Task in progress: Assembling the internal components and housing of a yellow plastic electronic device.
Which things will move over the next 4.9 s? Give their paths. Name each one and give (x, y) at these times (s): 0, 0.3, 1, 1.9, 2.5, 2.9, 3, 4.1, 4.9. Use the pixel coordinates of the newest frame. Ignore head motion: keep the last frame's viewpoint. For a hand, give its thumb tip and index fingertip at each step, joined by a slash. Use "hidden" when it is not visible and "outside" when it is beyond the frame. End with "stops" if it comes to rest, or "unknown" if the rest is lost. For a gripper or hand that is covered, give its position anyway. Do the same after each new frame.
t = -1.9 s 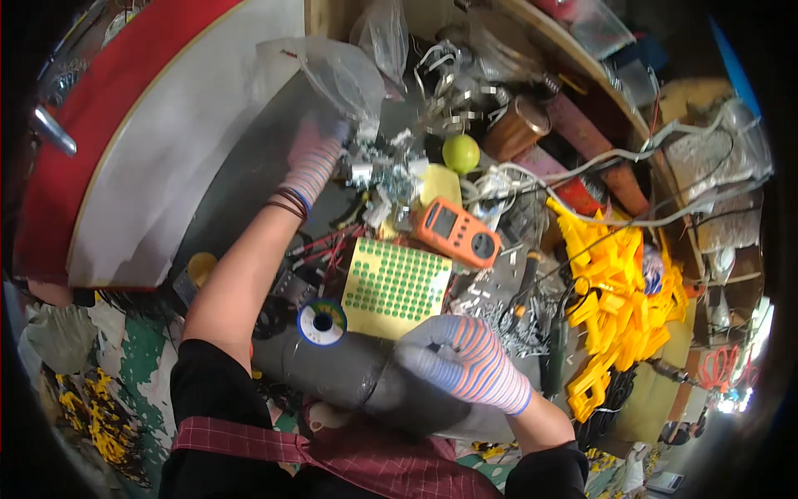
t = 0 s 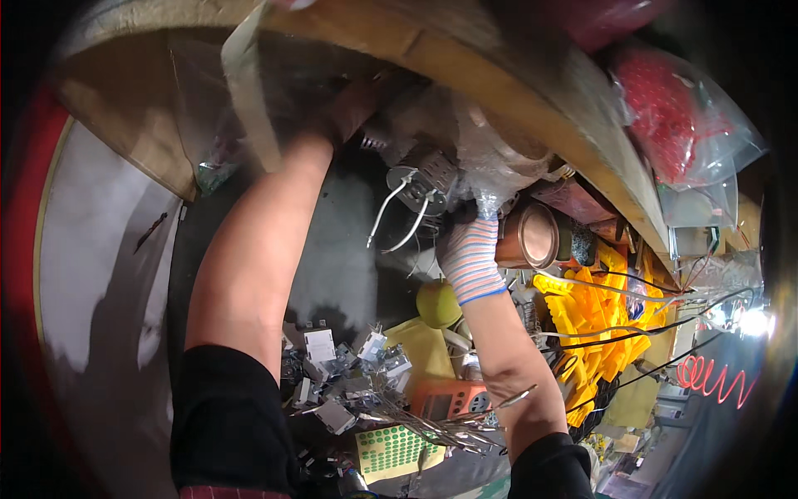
stack of bubble-wrapped metal heating heads: (468, 150) (455, 142) (419, 166) (257, 283) (245, 357) (259, 382) (260, 373) (202, 420) (208, 393)
bubble-wrapped metal heating head: hidden hidden hidden (280, 277) (257, 361) (274, 400) (271, 385) outside (422, 488)
left hand: (386, 114)/(380, 83) (407, 97)/(398, 68) (355, 99)/(341, 76) (222, 360)/(211, 342) (238, 399)/(227, 383) (267, 412)/(255, 398) (256, 410)/(244, 396) outside (429, 489)/(427, 473)
right hand: (435, 203)/(443, 178) (477, 189)/(457, 174) (462, 197)/(433, 183) (330, 293)/(305, 277) (293, 359)/(269, 337) (331, 363)/(304, 367) (344, 343)/(323, 330) unknown

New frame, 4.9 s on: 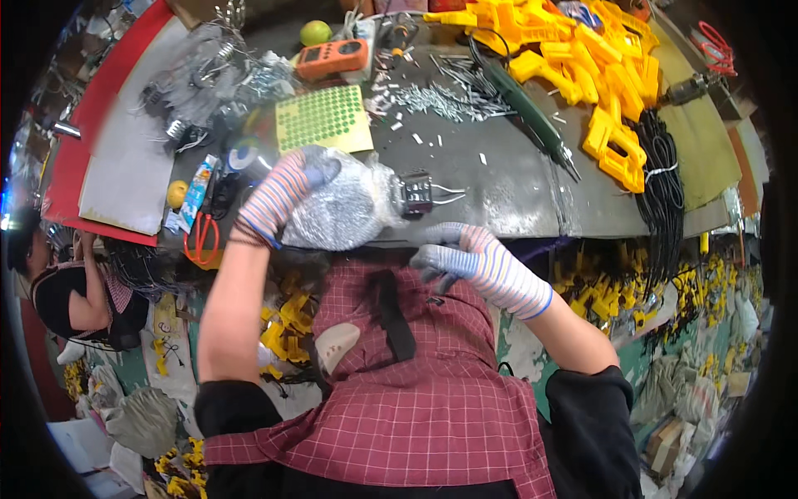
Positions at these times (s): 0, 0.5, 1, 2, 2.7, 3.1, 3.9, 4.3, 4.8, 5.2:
bubble-wrapped metal heating head: (352, 202) (353, 195) (349, 200) (351, 198) (345, 188) (344, 194) (339, 194) (337, 189) (357, 145) (357, 145)
small black plastic spacer: hidden hidden hidden (465, 188) (420, 204) (401, 211) (404, 213) (415, 205) (416, 194) (417, 185)
yellow plastic handle housing half: hidden hidden hidden hidden hidden hidden (645, 77) (619, 17) (364, 161) (381, 122)
left hand: (338, 167)/(343, 159) (436, 214)/(435, 195) (432, 220)/(435, 205) (437, 208)/(442, 193) (422, 229)/(419, 172) (405, 239)/(400, 182) (412, 236)/(406, 184) (424, 235)/(405, 169) (333, 212)/(342, 191) (352, 172)/(339, 149)
right hand: (425, 244)/(412, 231) (454, 212)/(452, 198) (448, 71)/(450, 70) (484, 205)/(487, 195) (429, 220)/(433, 199) (475, 211)/(476, 188) (626, 73)/(636, 75) (620, 52)/(628, 34) (452, 88)/(442, 69) (469, 92)/(473, 86)

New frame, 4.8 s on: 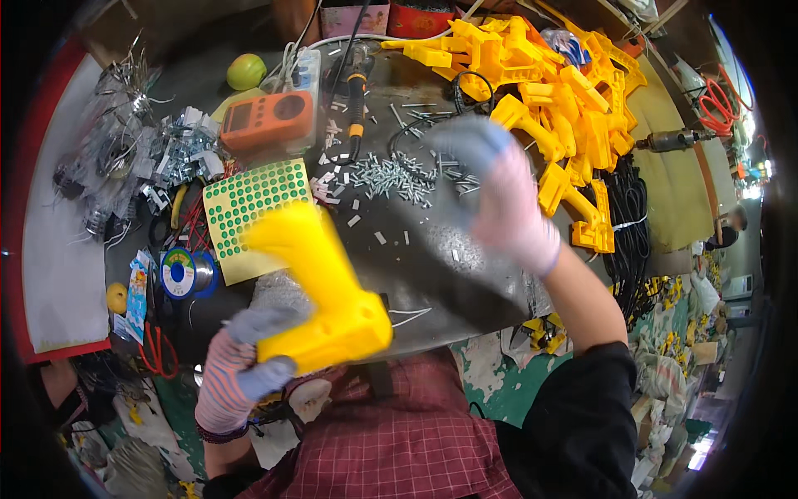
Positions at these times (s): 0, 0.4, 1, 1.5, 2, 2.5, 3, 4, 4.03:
green electric screwdriver: (509, 181) (509, 181) (509, 181) (509, 181) (509, 181) (509, 181) (509, 181) (503, 161) (503, 158)
yellow plastic handle housing half: (327, 297) (339, 232) (423, 261) (333, 234) (387, 244) (433, 274) (448, 294) (426, 296) (427, 295)
long silver screw: hidden hidden hidden hidden (421, 256) (410, 284) (402, 304) hidden hidden
left hand: (307, 379)/(306, 332) (314, 307)/(292, 268) (365, 309)/(345, 285) (322, 301)/(289, 276) (361, 312)/(330, 287) (382, 327)/(348, 281) (399, 344)/(381, 284) (394, 340)/(387, 290) (395, 340)/(387, 289)
right hand: (432, 190)/(420, 162) (438, 151)/(441, 141) (427, 267)/(435, 236) (381, 122)/(394, 111) (428, 261)/(433, 247) (442, 289)/(434, 261) (453, 323)/(460, 284) (506, 188)/(516, 149) (502, 187)/(513, 146)

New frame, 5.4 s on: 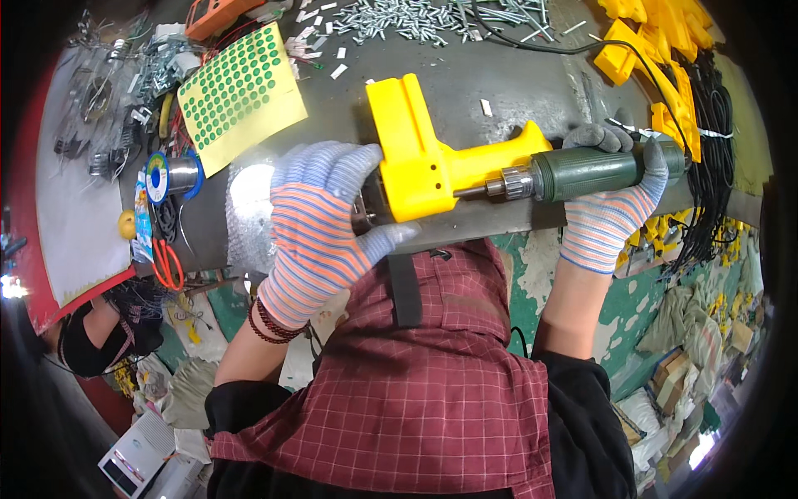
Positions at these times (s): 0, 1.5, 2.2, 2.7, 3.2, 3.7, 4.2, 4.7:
green electric screwdriver: (592, 171) (600, 198) (598, 196) (607, 145) (592, 133) (576, 111) (605, 87) (506, 24)
yellow plastic handle housing half: (434, 162) (439, 173) (426, 166) (420, 174) (420, 166) (418, 159) (400, 160) (394, 169)
left hand: (398, 235)/(376, 155) (397, 235)/(380, 167) (402, 231)/(368, 151) (385, 247)/(355, 162) (389, 240)/(364, 162) (397, 239)/(364, 159) (387, 252)/(334, 149) (320, 236)/(314, 162)
right hand: (657, 148)/(628, 116) (683, 189)/(660, 149) (674, 180)/(654, 140) (684, 130)/(642, 79) (667, 114)/(651, 113) (644, 87)/(628, 71) (664, 53)/(627, 34) (500, 161)/(499, 92)

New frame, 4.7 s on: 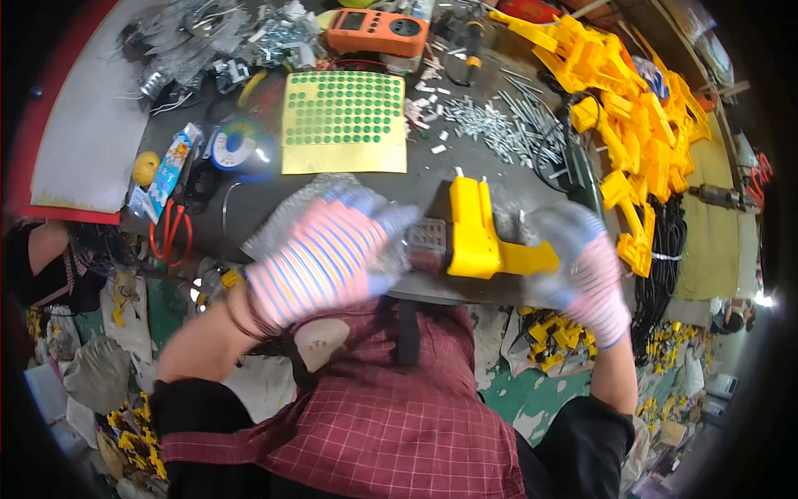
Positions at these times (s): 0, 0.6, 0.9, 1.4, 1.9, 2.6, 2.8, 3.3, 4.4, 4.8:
yellow sheet of green stickers: (344, 122) (344, 122) (344, 122) (344, 122) (289, 77) (186, 85) (222, 75) (245, 75) stops
bubble-wrapped metal heating head: (327, 225) (319, 258) (326, 259) (334, 253) stops
yellow plastic handle housing half: (486, 240) (467, 257) (462, 260) (468, 268) stops
green indicator light with red wires: hidden hidden hidden hidden hidden (302, 121) (308, 109) (298, 92) (546, 272) (543, 266)
left hand: (388, 269)/(409, 209) (437, 283)/(437, 255) (444, 282)/(442, 252) (332, 123)/(307, 92) (186, 94)/(185, 78) (125, 99)/(118, 89) (151, 81)/(141, 73) (186, 82)/(168, 74) (353, 120)/(372, 115) (357, 111)/(363, 99)
right hand: (534, 255)/(547, 212) (481, 247)/(492, 227) (471, 258)/(475, 242) (510, 229)/(510, 216) (486, 216)/(486, 203) (325, 126)/(306, 122) (326, 115)/(312, 101) (301, 99)/(303, 85) (544, 280)/(547, 272) (541, 278)/(543, 269)

